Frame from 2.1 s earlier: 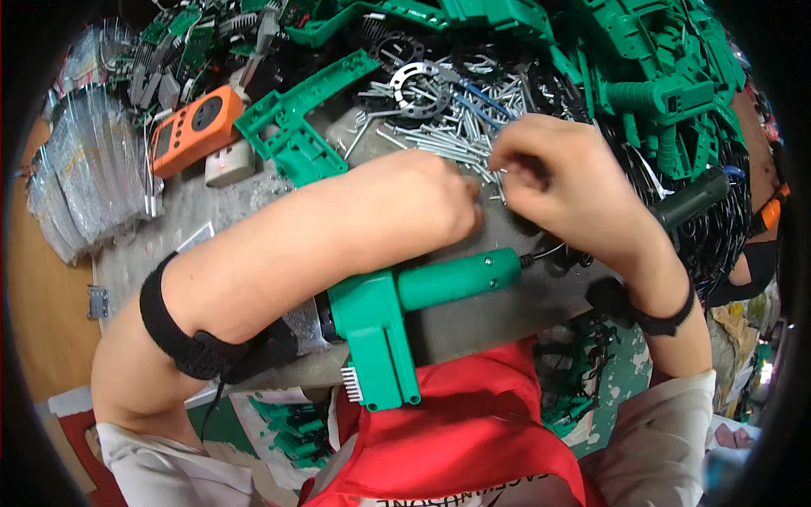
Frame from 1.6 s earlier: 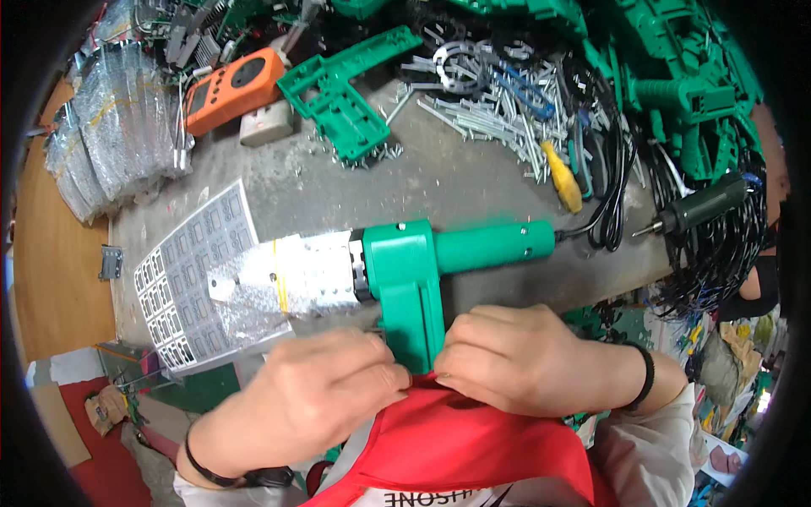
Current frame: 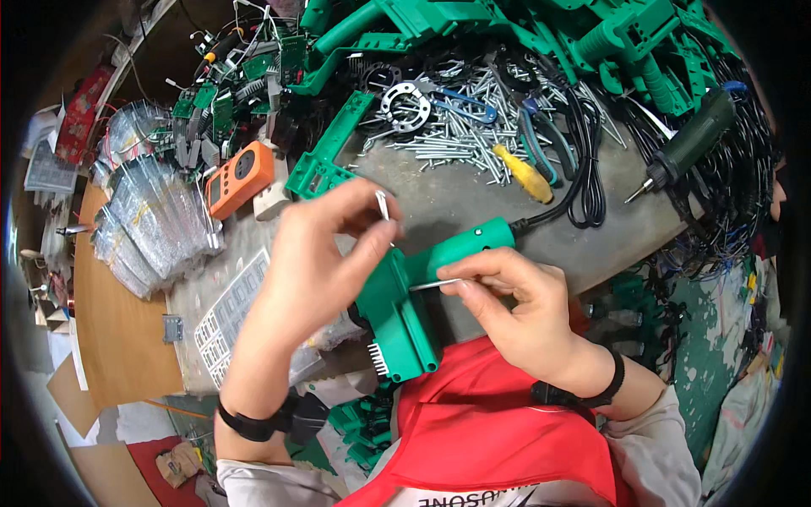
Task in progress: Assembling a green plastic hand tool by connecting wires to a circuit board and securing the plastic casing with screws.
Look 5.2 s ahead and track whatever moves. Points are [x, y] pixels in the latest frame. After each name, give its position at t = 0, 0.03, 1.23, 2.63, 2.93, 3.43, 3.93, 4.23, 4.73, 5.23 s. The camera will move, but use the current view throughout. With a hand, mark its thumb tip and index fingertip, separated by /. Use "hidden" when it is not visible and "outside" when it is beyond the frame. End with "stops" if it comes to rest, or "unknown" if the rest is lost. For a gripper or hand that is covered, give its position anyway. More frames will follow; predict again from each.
green hand tool with wrapped metal plate and cord: [387, 289] [387, 289] [405, 301] [375, 282] [379, 290] [379, 277] [376, 273] [374, 276] [383, 267] [385, 278]
dark green electric screwdriver: [691, 142] [691, 142] [700, 132] [580, 194] [573, 219] [566, 138] [438, 420] [406, 421] [467, 406] [568, 355]
left hand: [376, 225]/[379, 213] [385, 238]/[389, 224] [385, 261]/[399, 250] [467, 281]/[459, 245] [466, 279]/[464, 260] [425, 341]/[440, 297] [430, 328]/[439, 288] [430, 320]/[441, 293] [454, 339]/[443, 297] [444, 339]/[444, 308]
right hand: [462, 287]/[454, 273] [458, 289]/[451, 276] [678, 143]/[713, 138] [634, 311]/[534, 110] [613, 357]/[523, 164] [599, 38]/[427, 8] outside/[278, 435] outside/[299, 461] outside/[341, 444] outside/[461, 477]

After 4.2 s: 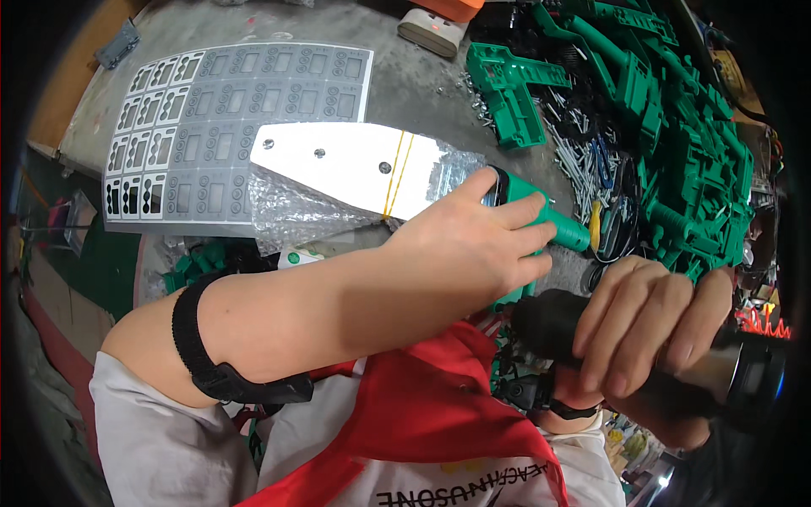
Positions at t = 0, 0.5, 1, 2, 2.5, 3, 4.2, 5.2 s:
green hand tool with wrapped metal plate and cord: [517, 203] [514, 202] [497, 213] [494, 226] [501, 218] [489, 227] [487, 221] [495, 223]
dark green electric screwdriver: [646, 352] [660, 331] [707, 308] [620, 247] [621, 241] [618, 241] [625, 241] [617, 271]
left hand: [495, 272]/[530, 259] [486, 301]/[529, 263] [490, 296]/[519, 272] [456, 268]/[471, 177] [475, 251]/[479, 173] [474, 220]/[469, 170] [434, 251]/[460, 169] [449, 257]/[465, 176]
right hand: [650, 474]/[673, 372] [659, 444]/[689, 350] [724, 373]/[746, 333] [657, 261]/[644, 240] [657, 256]/[643, 234] [650, 253]/[636, 234] [671, 256]/[658, 227] [658, 287]/[644, 267]

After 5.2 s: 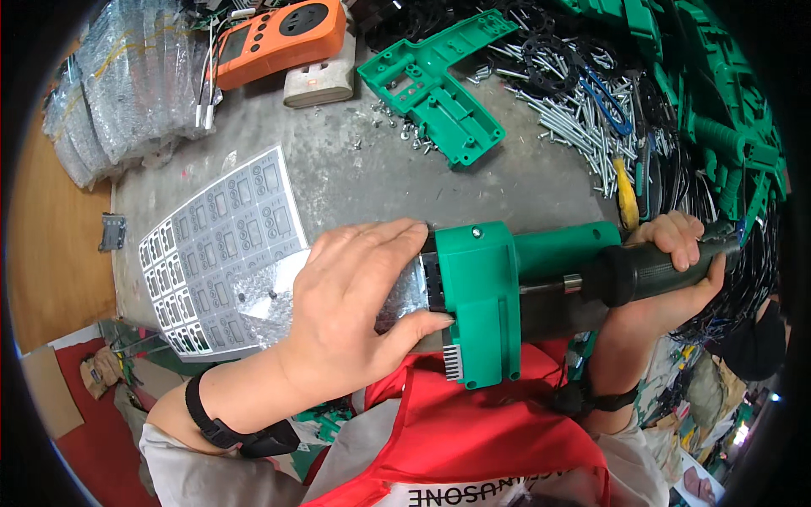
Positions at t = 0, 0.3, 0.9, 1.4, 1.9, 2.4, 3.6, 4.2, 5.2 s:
green hand tool with wrapped metal plate and cord: [476, 269] [475, 270] [479, 266] [485, 279] [493, 278] [450, 272] [450, 261] [447, 263] [454, 263]
dark green electric screwdriver: [659, 266] [652, 271] [662, 270] hidden hidden [733, 226] [753, 223] stops
orange pneumatic screwdriver: hidden hidden hidden hidden hidden hidden [657, 258] [647, 249] [644, 249]
left hand: [438, 319]/[418, 236] [444, 323]/[416, 237] [447, 321]/[416, 229] [496, 270]/[474, 189] [496, 271]/[483, 222] [436, 264]/[439, 222] [432, 317]/[400, 230] [432, 317]/[398, 233] [439, 317]/[403, 237]

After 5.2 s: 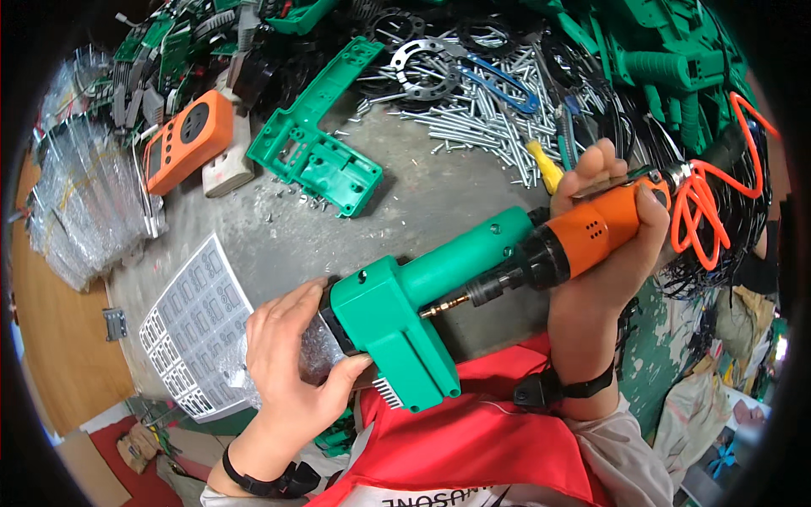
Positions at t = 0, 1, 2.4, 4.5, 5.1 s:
green hand tool with wrapped metal plate and cord: [376, 304] [377, 303] [387, 302] [380, 285] [397, 290]
left hand: [376, 356]/[319, 293] [380, 354]/[326, 292] [384, 347]/[330, 287] [297, 319]/[294, 287] [274, 430]/[256, 431]
right hand: [648, 186]/[614, 161] [657, 191]/[618, 161] [661, 193]/[628, 169] [727, 204]/[726, 132] [485, 293]/[458, 266]

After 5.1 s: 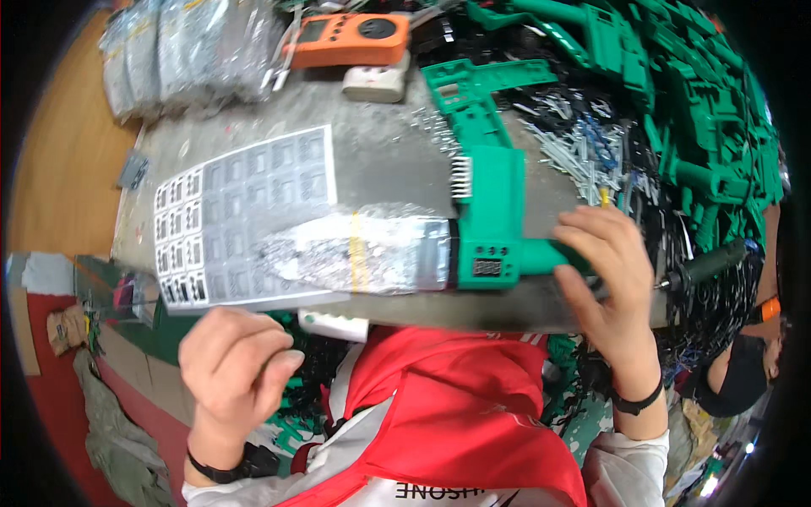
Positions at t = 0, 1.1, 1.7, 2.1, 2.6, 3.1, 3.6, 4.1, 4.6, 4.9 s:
sheet of grey panel stickers: [243, 218] [243, 218] [263, 227] [238, 223] [230, 250] [246, 234] [241, 219] stops
grey display panel sticker: hidden hidden hidden hidden hidden [248, 244] [321, 283] [456, 321] [501, 270] [498, 268]
left hand: [301, 340]/[284, 332] [313, 340]/[307, 328] [208, 194]/[202, 154] [200, 173]/[203, 163] [198, 220]/[210, 225] [209, 220]/[221, 221] [295, 300]/[286, 275] [438, 335]/[436, 308] [423, 305]/[447, 263] [424, 305]/[447, 264]
right hand: [560, 274]/[562, 239] [451, 276]/[457, 280] [591, 255]/[591, 245] [409, 345]/[382, 322] [215, 229]/[235, 235] [254, 244]/[258, 246] [350, 306]/[357, 317] [476, 330]/[487, 326] [526, 274]/[524, 285] [520, 275]/[521, 284]

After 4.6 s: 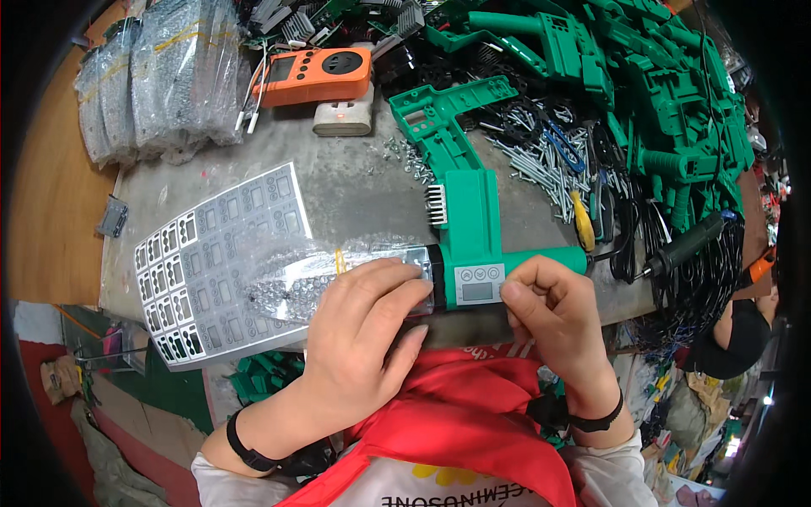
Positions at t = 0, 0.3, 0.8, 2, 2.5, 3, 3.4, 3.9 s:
green hand tool with wrapped metal plate and cord: [474, 266] [474, 266] [474, 266] [482, 257] [480, 261] [528, 154] [262, 461] [287, 481]
grey display panel sticker: [479, 284] [476, 283] [474, 283] [456, 288] hidden hidden hidden hidden
left hand: [409, 328]/[426, 286] [409, 328]/[426, 286] [414, 339]/[439, 296] [419, 323]/[461, 279] [431, 326]/[463, 277] [373, 319]/[389, 275] [273, 481]/[274, 463] [308, 501]/[306, 489]
right hand: [503, 285]/[503, 295] [498, 286]/[500, 294] [495, 287]/[501, 298] [609, 260]/[614, 245] [630, 255]/[618, 219] [665, 181]/[663, 148] [438, 414]/[404, 382] [463, 376]/[434, 355]

